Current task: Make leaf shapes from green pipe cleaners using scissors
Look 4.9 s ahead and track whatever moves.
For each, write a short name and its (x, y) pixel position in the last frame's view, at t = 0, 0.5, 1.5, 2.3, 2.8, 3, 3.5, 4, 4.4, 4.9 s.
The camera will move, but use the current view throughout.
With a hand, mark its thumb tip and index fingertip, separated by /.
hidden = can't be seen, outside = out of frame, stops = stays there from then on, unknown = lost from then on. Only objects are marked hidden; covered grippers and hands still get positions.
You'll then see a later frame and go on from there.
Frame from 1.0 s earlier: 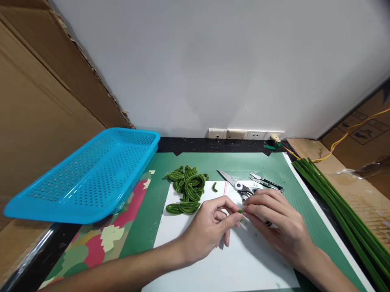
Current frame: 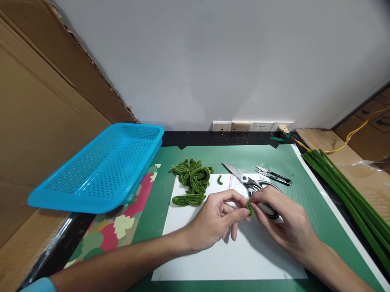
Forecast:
short green pipe cleaner piece: (249, 208) (249, 209) (254, 197) hidden hidden hidden hidden hidden hidden hidden
long green pipe cleaner: hidden hidden hidden hidden hidden hidden hidden (388, 171) (277, 167) (274, 182)
left hand: (253, 211)/(247, 210) (254, 213)/(247, 222) (257, 226)/(251, 231) (255, 237)/(252, 245) (255, 226)/(249, 237) (253, 221)/(245, 232) (254, 221)/(245, 233) (254, 202)/(253, 215) (250, 196)/(241, 183) (247, 196)/(245, 185)
right hand: (255, 206)/(249, 206) (256, 206)/(250, 208) (261, 197)/(256, 197) unknown

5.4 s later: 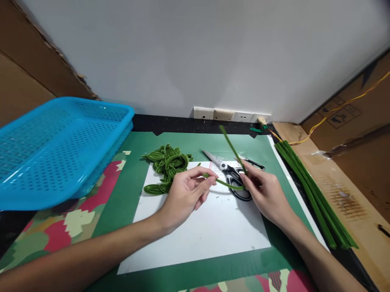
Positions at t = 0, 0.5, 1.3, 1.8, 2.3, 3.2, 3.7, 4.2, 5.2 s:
long green pipe cleaner: (243, 187) (233, 183) (231, 185) (232, 185) (232, 185) (234, 178) (235, 171) (231, 173) (231, 174)
left hand: (218, 177)/(217, 180) (212, 172)/(213, 176) (213, 176)/(215, 174) (214, 177)/(216, 175) (214, 177)/(215, 176) (212, 171)/(210, 169) (209, 170)/(207, 166) (210, 172)/(208, 169) (212, 172)/(209, 171)
right hand: (243, 177)/(237, 160) (249, 189)/(232, 173) (252, 189)/(235, 179) (252, 188)/(237, 180) (251, 188)/(235, 181) (252, 205)/(242, 163) (267, 184)/(253, 175) (246, 190)/(249, 184) (250, 186)/(256, 184)

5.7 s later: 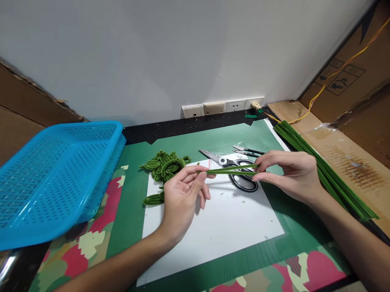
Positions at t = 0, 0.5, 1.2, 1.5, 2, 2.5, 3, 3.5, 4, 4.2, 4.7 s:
long green pipe cleaner: (231, 170) (231, 172) (230, 172) (229, 172) (222, 177) (207, 189) (203, 187) (200, 187) (198, 181) (197, 183) (198, 175)
left hand: (209, 172)/(208, 171) (210, 173)/(208, 172) (209, 172)/(207, 172) (210, 173)/(208, 173) (216, 182)/(212, 176) (224, 187)/(228, 187) (220, 185)/(223, 183) (223, 188)/(221, 196) (223, 187)/(226, 192) (224, 185)/(226, 190) (222, 183)/(221, 192)
right hand: (253, 178)/(262, 177) (253, 178)/(262, 180) (253, 177)/(258, 174) (252, 174)/(252, 175) (247, 180)/(247, 182) (237, 193)/(237, 191) (239, 187)/(238, 187) (236, 192)/(235, 189) (235, 192)/(233, 189) (234, 189)/(232, 186) (230, 194)/(230, 192)

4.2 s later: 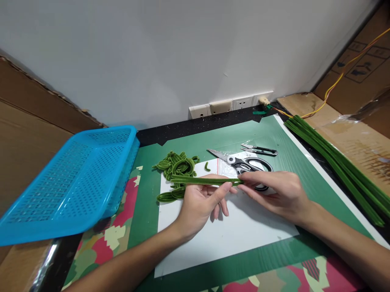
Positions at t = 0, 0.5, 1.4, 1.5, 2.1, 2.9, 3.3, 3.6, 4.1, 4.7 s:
long green pipe cleaner: (206, 181) (207, 173) (210, 170) (212, 168) (217, 166) (225, 169) (226, 169) (227, 168) (225, 162) (236, 178)
left hand: (232, 183)/(235, 187) (231, 180)/(230, 190) (231, 183)/(227, 195) (231, 182)/(227, 194) (231, 183)/(229, 194) (229, 182)/(227, 186) (231, 184)/(228, 188) (231, 184)/(229, 185) (233, 186)/(231, 187) (239, 196)/(235, 194)
right hand: (243, 187)/(241, 183) (239, 191)/(239, 190) (237, 197)/(235, 199) (235, 197)/(235, 198) (232, 198)/(233, 203) (231, 212)/(237, 200) (233, 209)/(237, 199) (235, 206)/(239, 197) (232, 204)/(235, 194) (236, 196)/(236, 185)

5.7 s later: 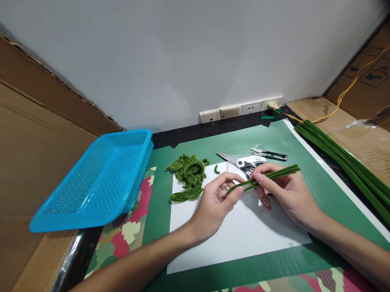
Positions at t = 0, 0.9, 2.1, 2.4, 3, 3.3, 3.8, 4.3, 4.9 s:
right hand: (254, 176)/(253, 182) (261, 169)/(261, 172) (262, 172)/(261, 177) (261, 172)/(261, 178) (263, 168)/(256, 178) (266, 164)/(259, 176) (269, 162)/(262, 174) (268, 164)/(262, 176) (267, 165)/(262, 177)

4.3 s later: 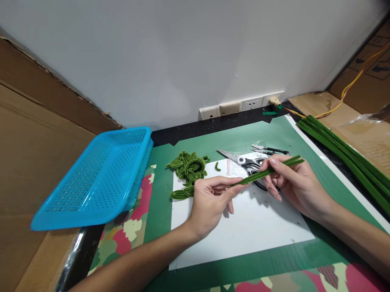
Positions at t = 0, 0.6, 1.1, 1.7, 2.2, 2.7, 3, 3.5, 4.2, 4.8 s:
long green pipe cleaner: (268, 171) (268, 172) (268, 169) (261, 165) (255, 162) (253, 165) (258, 164) (266, 172) (266, 196) (262, 191)
left hand: (247, 186)/(245, 183) (246, 185)/(244, 181) (245, 183)/(243, 178) (246, 184)/(245, 187) (235, 175)/(232, 179) (230, 168)/(228, 176) (242, 180)/(242, 182) (243, 184)/(248, 193) (247, 189)/(251, 197) (247, 186)/(246, 196)
right hand: (269, 160)/(264, 173) (269, 161)/(263, 174) (265, 167)/(261, 167) (254, 169)/(253, 174) (255, 167)/(251, 171) (253, 176)/(249, 176) (261, 173)/(251, 166) (262, 188)/(256, 173) (257, 197)/(252, 199) (257, 192)/(255, 191)

